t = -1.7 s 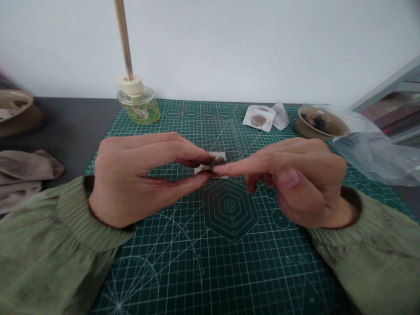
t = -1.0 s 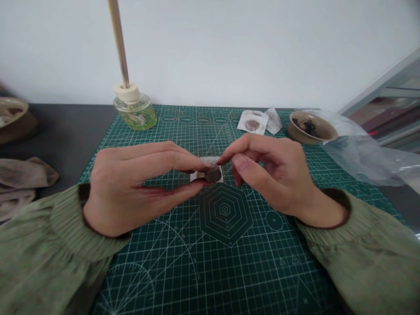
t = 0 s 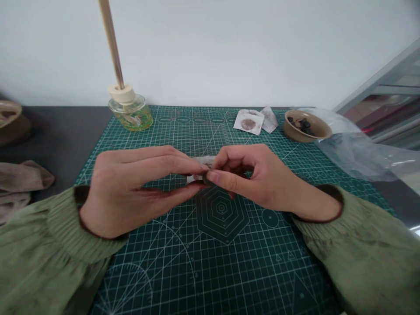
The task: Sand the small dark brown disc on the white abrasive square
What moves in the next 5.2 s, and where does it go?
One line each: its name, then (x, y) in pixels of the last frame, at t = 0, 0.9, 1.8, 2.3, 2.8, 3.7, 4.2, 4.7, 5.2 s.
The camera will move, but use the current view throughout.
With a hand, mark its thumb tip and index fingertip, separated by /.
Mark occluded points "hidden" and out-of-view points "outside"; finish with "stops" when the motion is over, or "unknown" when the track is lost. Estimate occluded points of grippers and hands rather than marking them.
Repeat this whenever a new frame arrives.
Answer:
small dark brown disc: (209, 178) (213, 184) (213, 184) (212, 185) (216, 189) (215, 189) (216, 190) (217, 186) (218, 191)
left hand: (200, 179)/(209, 179) (199, 187)/(209, 186) (201, 189)/(212, 185) (202, 193)/(213, 189) (200, 191)/(220, 188) (202, 195)/(219, 191) (200, 199)/(230, 183) unknown
right hand: (191, 192)/(214, 184) (192, 221)/(220, 189) (189, 217)/(222, 191) (189, 218)/(224, 194) (200, 225)/(223, 193) (201, 226)/(224, 193) (210, 232)/(225, 194) (201, 228)/(225, 194) (207, 231)/(227, 195)

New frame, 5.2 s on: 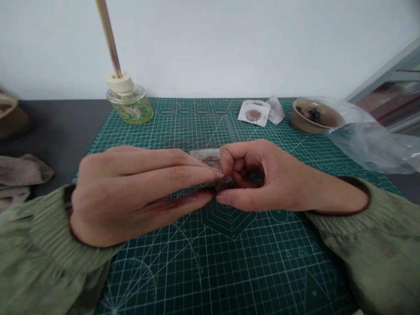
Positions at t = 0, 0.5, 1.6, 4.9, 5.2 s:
left hand: (201, 196)/(232, 179) (203, 201)/(234, 178) (202, 194)/(231, 178) (197, 195)/(240, 168) (202, 197)/(235, 178)
right hand: (213, 227)/(234, 189) (215, 239)/(235, 188) (213, 197)/(239, 188) (223, 232)/(229, 184) (217, 227)/(227, 183)

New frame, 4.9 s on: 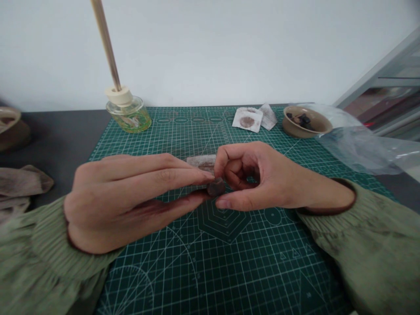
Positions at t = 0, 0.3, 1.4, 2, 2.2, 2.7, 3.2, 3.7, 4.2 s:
small dark brown disc: (216, 187) (216, 187) (215, 188) (216, 187) (216, 187) (216, 187) (213, 156) (210, 167) (208, 176)
left hand: (192, 200)/(230, 174) (196, 202)/(226, 183) (199, 197)/(217, 188) (200, 196)/(222, 188) (201, 197)/(223, 189) (201, 196)/(221, 190) (204, 174)/(205, 151) (207, 183)/(205, 167) (198, 181)/(203, 171)
right hand: (216, 235)/(222, 188) (211, 230)/(220, 187) (210, 228)/(220, 188) (212, 233)/(221, 189) (212, 232)/(221, 188) (212, 233)/(223, 189) (209, 173)/(213, 159) (214, 171)/(209, 170) (212, 179)/(205, 176)

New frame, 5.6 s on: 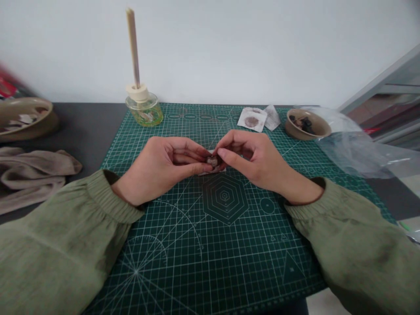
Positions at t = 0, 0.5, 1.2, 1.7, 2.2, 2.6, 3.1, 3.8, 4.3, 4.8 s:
left hand: (220, 171)/(212, 159) (220, 171)/(212, 158) (208, 171)/(212, 162) (209, 171)/(214, 162) (210, 172)/(214, 164) (210, 172)/(214, 164) (210, 171)/(216, 163) (209, 170)/(215, 162) (209, 170)/(213, 157) (209, 159)/(209, 159)
right hand: (206, 160)/(216, 159) (210, 169)/(211, 161) (213, 165)/(213, 160) (210, 168)/(210, 164) (211, 167)/(211, 163) (211, 167)/(211, 164) (211, 166)/(211, 162) (212, 166)/(211, 162) (210, 167)/(213, 159) (212, 185)/(214, 151)

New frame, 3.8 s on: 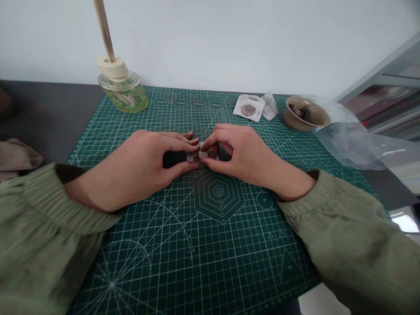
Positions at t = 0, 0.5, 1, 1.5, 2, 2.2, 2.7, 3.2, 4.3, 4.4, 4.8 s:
small dark brown disc: (203, 155) (210, 152) (205, 148) (205, 149) (207, 150) (207, 150) (208, 154) (207, 160) stops
left hand: (201, 164)/(208, 155) (201, 164)/(206, 149) (201, 149)/(201, 150) (202, 150)/(200, 148) (200, 151)/(202, 150) (201, 152)/(202, 150) (200, 157)/(207, 161) (198, 162)/(201, 161) (200, 163)/(206, 164) stops
right hand: (205, 159)/(204, 155) (202, 160)/(206, 152) (204, 180)/(207, 140) (201, 176)/(212, 142) (201, 173)/(209, 145) (201, 172)/(208, 145) (194, 178)/(209, 154) (195, 187)/(205, 157) (193, 182)/(209, 168) (194, 173)/(210, 168) (204, 165)/(209, 163)

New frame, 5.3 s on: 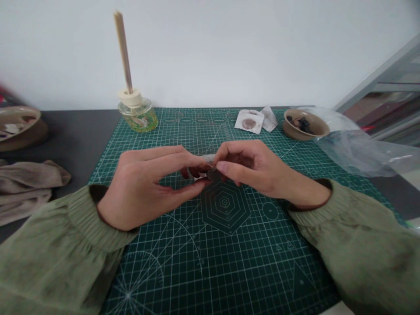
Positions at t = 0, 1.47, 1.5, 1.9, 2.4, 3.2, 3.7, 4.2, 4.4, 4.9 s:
small dark brown disc: (214, 174) (210, 167) (210, 167) (211, 166) (210, 166) (209, 167) (210, 166) (205, 163) stops
left hand: (204, 175)/(213, 176) (210, 170)/(211, 165) (209, 170)/(211, 165) (211, 169)/(212, 165) (210, 175)/(210, 163) (210, 176)/(210, 165) (216, 173)/(207, 165) (211, 171)/(206, 163) (207, 170)/(207, 166) (201, 178)/(209, 153)
right hand: (200, 181)/(216, 176) (201, 179)/(215, 170) (201, 179)/(215, 170) (200, 180)/(214, 170) (200, 177)/(215, 170) (199, 178)/(214, 170) (199, 180)/(214, 170) (203, 174)/(213, 159) (214, 156)/(215, 154) (205, 163)/(207, 157)

